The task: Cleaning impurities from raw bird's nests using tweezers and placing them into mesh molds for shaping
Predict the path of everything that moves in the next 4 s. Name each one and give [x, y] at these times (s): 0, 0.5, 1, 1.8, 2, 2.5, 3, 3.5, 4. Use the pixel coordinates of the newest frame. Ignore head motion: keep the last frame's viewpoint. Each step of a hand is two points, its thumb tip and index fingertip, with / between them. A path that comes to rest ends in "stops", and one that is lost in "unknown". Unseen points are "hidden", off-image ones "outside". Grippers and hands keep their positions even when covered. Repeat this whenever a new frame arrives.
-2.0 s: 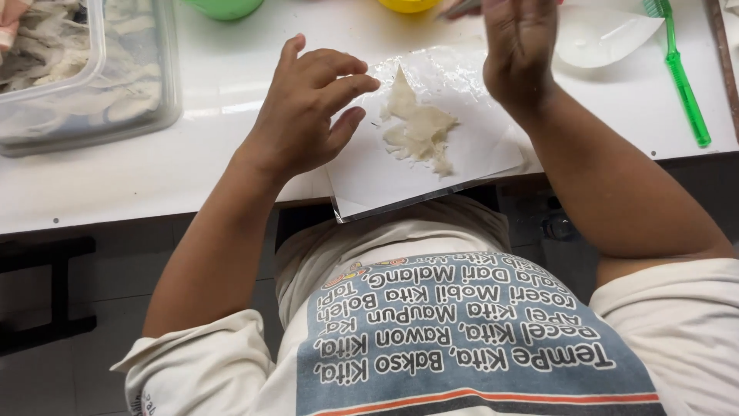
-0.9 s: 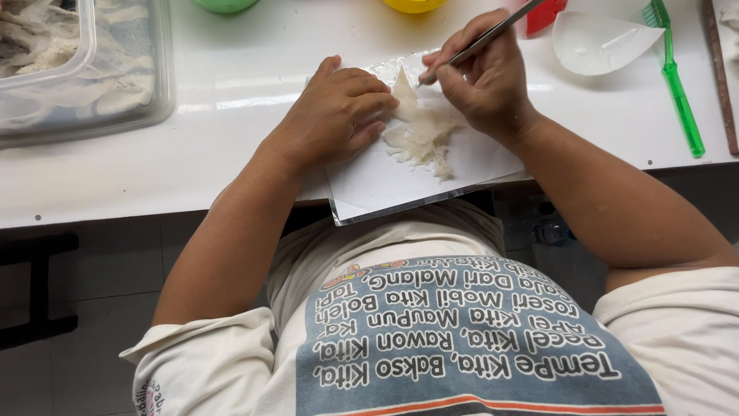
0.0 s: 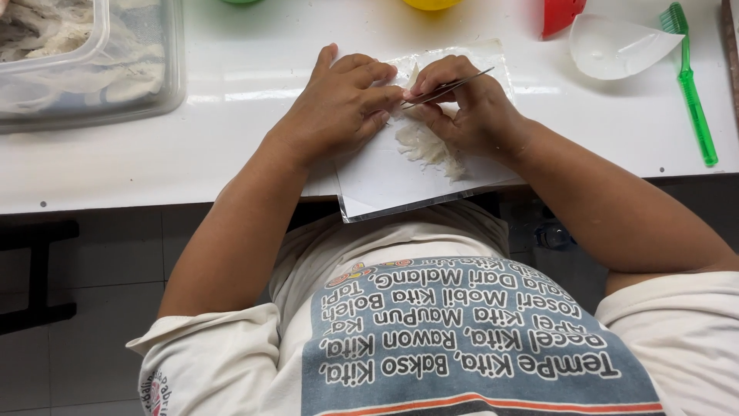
metal tweezers: [448, 88] [460, 80] [517, 30] [514, 120] [506, 127] [508, 126] [521, 115] [511, 128] [525, 124]
cream pointed bird's nest piece: [427, 141] [427, 141] [427, 141] [446, 134] stops
left hand: [391, 113]/[403, 98] [388, 113]/[403, 98] [406, 125]/[425, 98] [429, 150]/[437, 144] stops
right hand: [413, 111]/[427, 90] [421, 95]/[437, 79] [542, 38]/[542, 22] [469, 127]/[486, 120] [464, 132]/[483, 125] [471, 129]/[483, 126] [478, 126]/[491, 119] [473, 132]/[485, 123] [481, 127]/[491, 123]

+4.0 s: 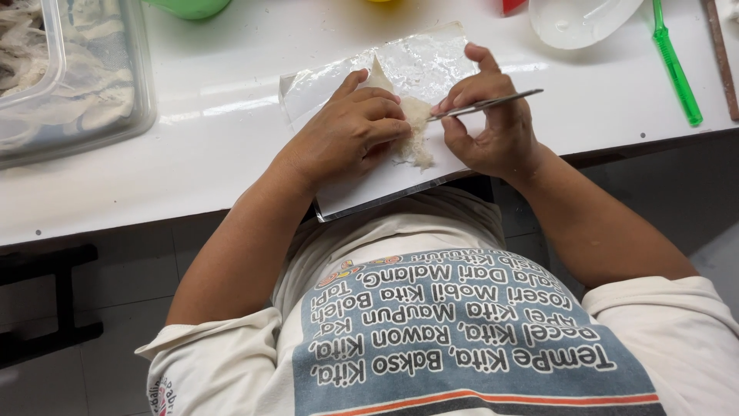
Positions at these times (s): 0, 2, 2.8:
metal tweezers: [485, 105] [496, 2] [508, 73]
cream pointed bird's nest piece: [417, 122] [396, 125] [396, 125]
left hand: [399, 140]/[405, 137] [196, 138]/[154, 102] outside
right hand: [446, 113]/[452, 108] [505, 18]/[488, 6] [469, 110]/[441, 91]

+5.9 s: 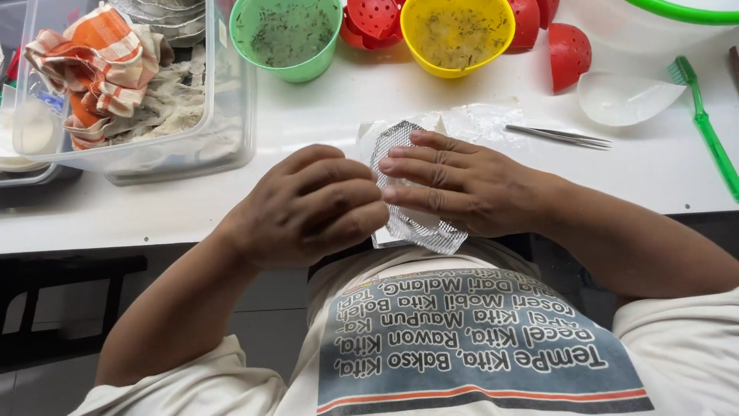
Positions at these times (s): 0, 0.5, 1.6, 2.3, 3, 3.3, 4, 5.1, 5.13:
white rounded bird's nest piece: [418, 203] [446, 142] [733, 116] [672, 123] [449, 167] [456, 160] [419, 216] [420, 225] [422, 226]
wire mesh mold: [413, 191] [448, 135] [283, 123] stops
red perforated plastic mold: [568, 55] [568, 55] [563, 72] [504, 98] [413, 222] [417, 212] [418, 215] [421, 224] [425, 227]
left hand: [377, 212]/[384, 200] [434, 187]/[447, 112] [530, 68]/[580, 49] [472, 117]/[494, 28] [392, 208]/[404, 166] [380, 181]/[406, 166] [384, 195]/[395, 166] [396, 202]/[407, 177] [398, 204]/[407, 177]
right hand: [425, 207]/[389, 189] [488, 139]/[431, 114] outside outside/[679, 87] [482, 144]/[425, 140] [483, 168]/[430, 138] [461, 178]/[452, 157] [436, 205]/[418, 164] [436, 206]/[418, 163]

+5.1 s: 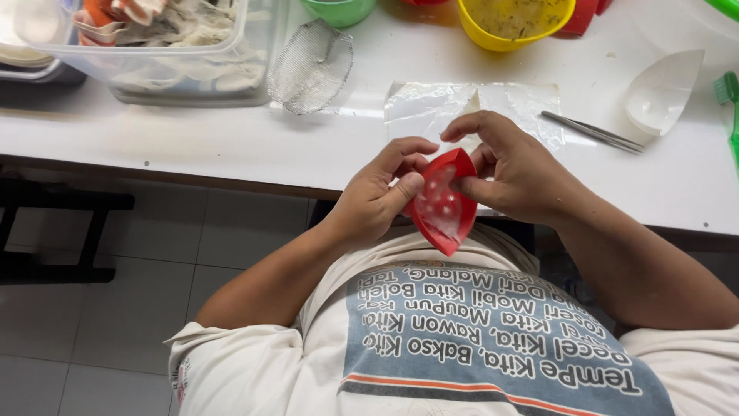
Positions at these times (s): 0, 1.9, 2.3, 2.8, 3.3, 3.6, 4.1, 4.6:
white rounded bird's nest piece: [440, 201] hidden [153, 23] hidden hidden hidden hidden hidden
wire mesh mold: [311, 67] [311, 67] [311, 67] [311, 67] [311, 67] [311, 67] [328, 64] [380, 126]
red perforated plastic mold: [443, 201] outside [133, 28] hidden hidden hidden hidden hidden
orange and white checked cloth: [115, 17] [142, 3] outside [158, 5] stops
left hand: [421, 173]/[434, 148] outside [137, 8]/[162, 18] unknown
right hand: [457, 183]/[447, 135] [587, 97]/[585, 77] [580, 102]/[578, 81] [573, 109]/[571, 85] [589, 115]/[597, 104] [572, 143]/[576, 119] [586, 162]/[593, 142] [468, 170]/[470, 130]

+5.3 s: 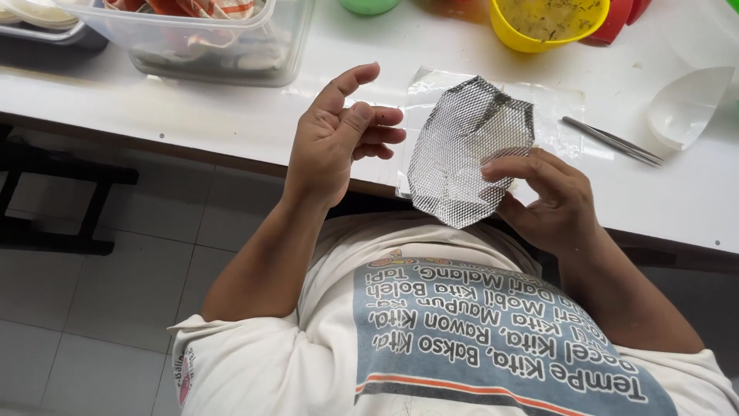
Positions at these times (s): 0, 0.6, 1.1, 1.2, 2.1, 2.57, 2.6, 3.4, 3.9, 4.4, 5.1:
cream pointed bird's nest piece: [487, 144] [487, 144] [487, 144] [487, 144] [487, 144] [487, 144] [487, 144] [487, 144] hidden hidden [560, 117]
wire mesh mold: [470, 151] [567, 117] [515, 112] [518, 102] [366, 172] [365, 176] [365, 177] [413, 195] [477, 143] [661, 100] [364, 152]
laminated white sheet: [497, 141] [497, 141] [497, 141] [497, 141] [497, 141] [497, 141] [497, 141] [503, 136] [519, 91] [579, 76] [486, 124]
left hand: [367, 102]/[375, 71] [327, 226]/[343, 203] [305, 231]/[303, 210] [301, 223]/[309, 193] [338, 165]/[371, 157] [337, 171]/[368, 161] [336, 171]/[368, 161] [384, 177]/[414, 178] [438, 115]/[470, 127] [613, 47]/[631, 74] [334, 148]/[358, 130]
right hand: [493, 186]/[488, 174] [564, 168]/[574, 150] [533, 154]/[529, 131] [532, 144]/[529, 122] [552, 170]/[557, 162] [512, 178]/[514, 180] [513, 177]/[516, 180] [519, 222]/[531, 199] [545, 117]/[518, 82] [629, 82]/[564, 63] [612, 91]/[578, 84]

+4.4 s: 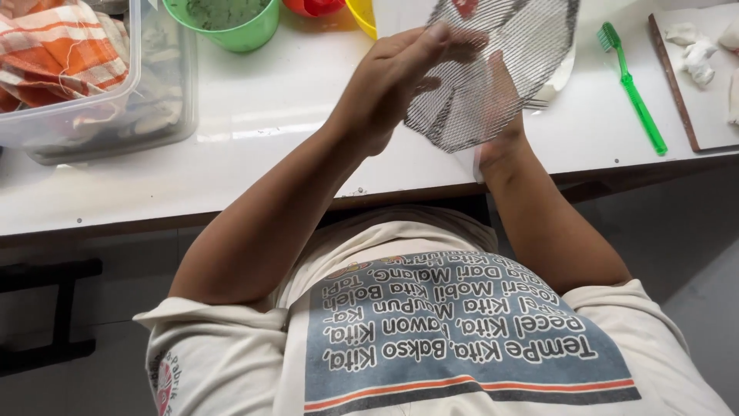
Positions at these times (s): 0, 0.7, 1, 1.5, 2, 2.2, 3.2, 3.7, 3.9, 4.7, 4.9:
metal tweezers: [531, 104] [531, 104] [531, 104] [531, 104] [531, 104] [531, 104] [531, 104] [531, 104] [531, 104] [494, 125] [460, 180]
cream pointed bird's nest piece: hidden [445, 96] [452, 79] [371, 111] [355, 138] [361, 148] [390, 169] [407, 192] [403, 191] [391, 180] [385, 180]
wire mesh mold: [491, 64] [271, 182] [341, 140] [353, 125] [352, 128] [358, 141] [384, 159] [399, 179] [397, 180] [388, 168] [384, 170]
laminated white sheet: [433, 58] [371, 117] stops
left hand: [439, 28]/[475, 45] [247, 185]/[268, 161] [331, 162]/[330, 134] [358, 145]/[352, 113] [350, 155]/[345, 126] [350, 162]/[355, 134] [385, 184]/[372, 144] [388, 190]/[385, 154] [386, 187]/[383, 162] [375, 184]/[365, 140] [373, 184]/[367, 142]
right hand: [489, 49]/[436, 46] [483, 59]/[457, 61] [494, 39]/[458, 33] [393, 71]/[368, 63] [364, 141]/[350, 106] [374, 134]/[351, 100] [387, 131]/[384, 98] [379, 158]/[397, 139] [399, 145]/[406, 106] [474, 129]/[488, 114] [443, 183]/[440, 173]

